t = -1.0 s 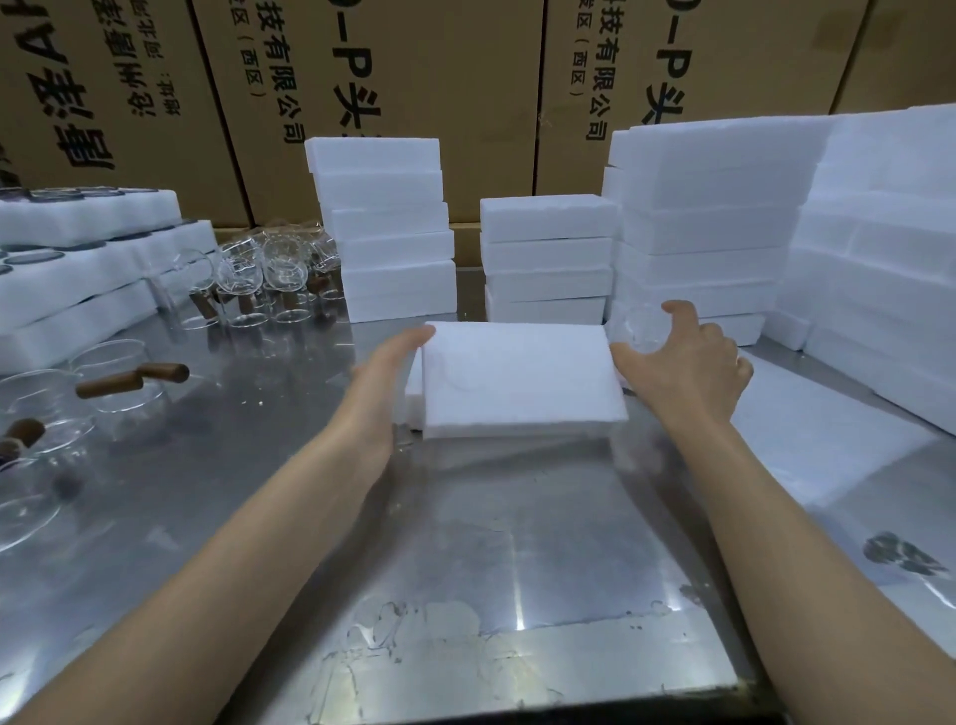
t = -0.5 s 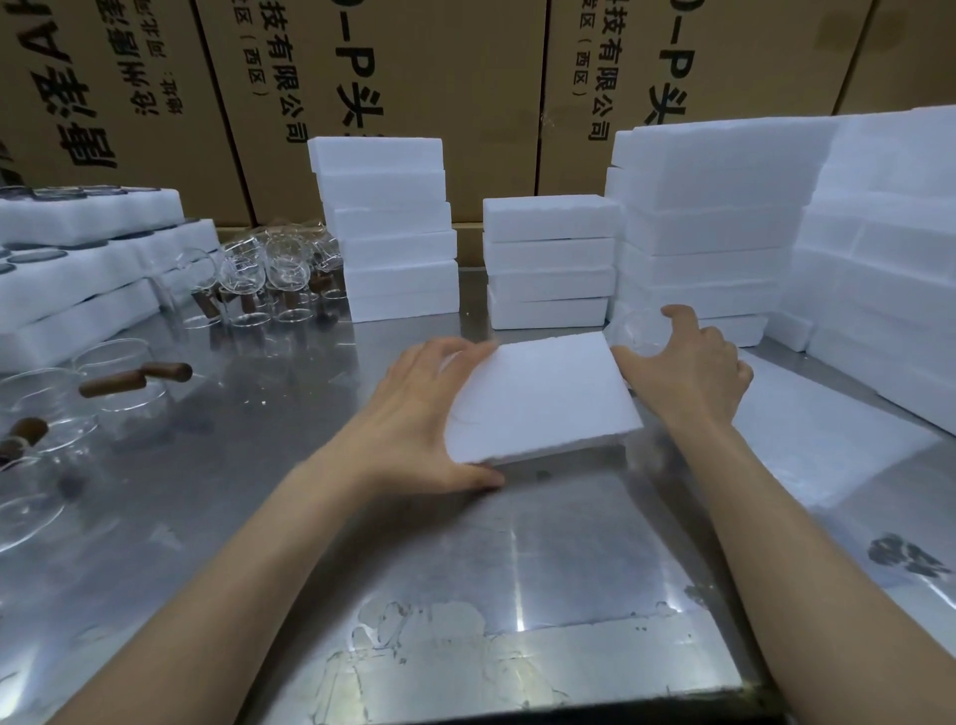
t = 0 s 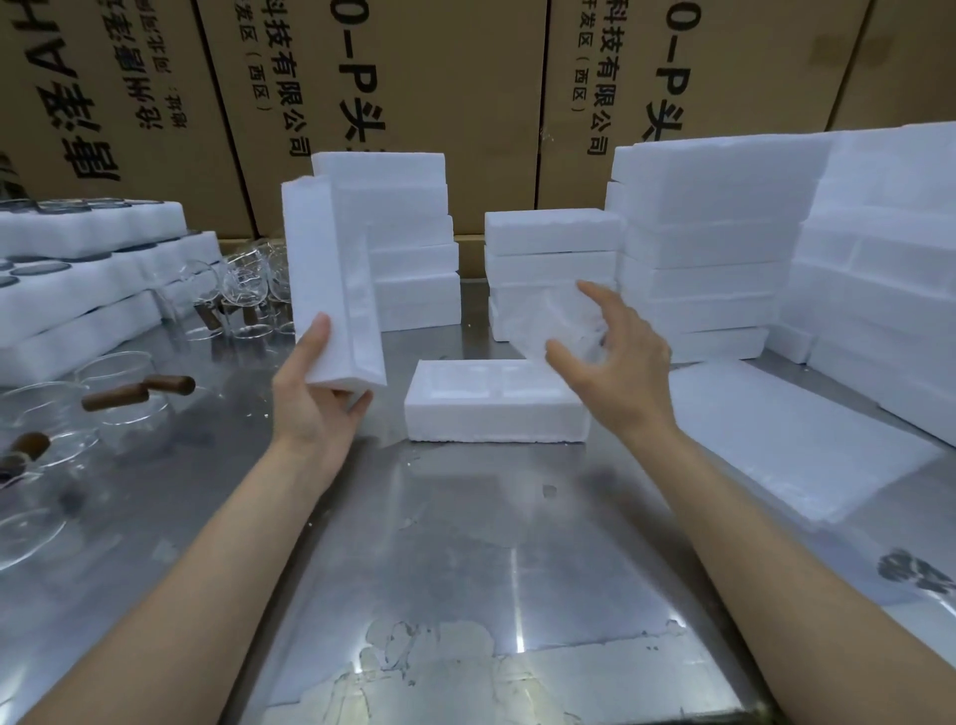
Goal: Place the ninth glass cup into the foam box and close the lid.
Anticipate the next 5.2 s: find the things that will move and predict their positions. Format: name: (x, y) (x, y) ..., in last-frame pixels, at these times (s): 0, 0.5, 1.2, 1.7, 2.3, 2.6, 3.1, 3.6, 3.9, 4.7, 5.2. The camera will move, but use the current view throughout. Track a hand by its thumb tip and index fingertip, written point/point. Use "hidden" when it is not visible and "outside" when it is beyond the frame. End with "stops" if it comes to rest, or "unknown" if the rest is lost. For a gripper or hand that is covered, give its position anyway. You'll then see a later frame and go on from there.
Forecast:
white foam box lid: (333, 284) (338, 296) (353, 297) (360, 295) (501, 314) (496, 355) (487, 363) (486, 365) (488, 366) (501, 331) (520, 124)
white foam box base: (497, 402) (497, 402) (497, 402) (497, 402) (497, 402) (497, 402) (497, 402) (497, 402) (486, 424) (506, 366) (522, 156)
plastic-wrapped glass cup: (557, 326) (466, 357) (446, 377) (446, 373) (465, 377) hidden hidden hidden hidden hidden hidden
left hand: (335, 321)/(352, 314) (337, 328)/(355, 326) (354, 326)/(376, 322) (360, 331)/(384, 327) (465, 357)/(460, 285) (470, 380)/(483, 315) (461, 400)/(457, 320) (458, 395)/(447, 331) (464, 380)/(440, 323) (479, 322)/(466, 344) (473, 97)/(477, 137)
right hand: (549, 337)/(575, 281) (464, 371)/(462, 316) (432, 381)/(435, 323) (409, 399)/(417, 347) (634, 271)/(610, 261) (564, 317)/(560, 291) (558, 333)/(558, 307) (553, 335)/(538, 327) (552, 335)/(534, 335) (573, 310)/(561, 294) (585, 106)/(592, 89)

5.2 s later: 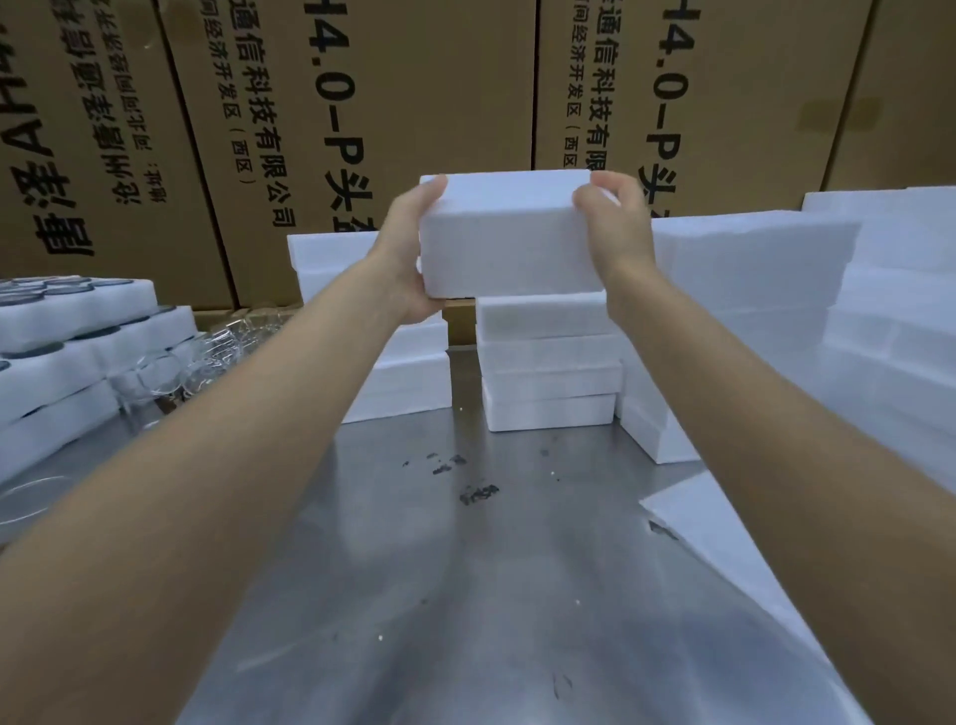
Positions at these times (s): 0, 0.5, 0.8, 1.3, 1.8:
white foam box lid: (509, 212) (531, 234) (545, 244) stops
white foam box base: (512, 275) (532, 279) (543, 284) stops
left hand: (455, 188)/(461, 228) (480, 209)/(507, 243) (505, 231)/(521, 254) (518, 247)/(524, 256) (507, 239)/(513, 250)
right hand: (582, 193)/(587, 173) (575, 210)/(578, 214) (594, 220)/(602, 222) (574, 211)/(566, 234) (557, 203)/(557, 216)

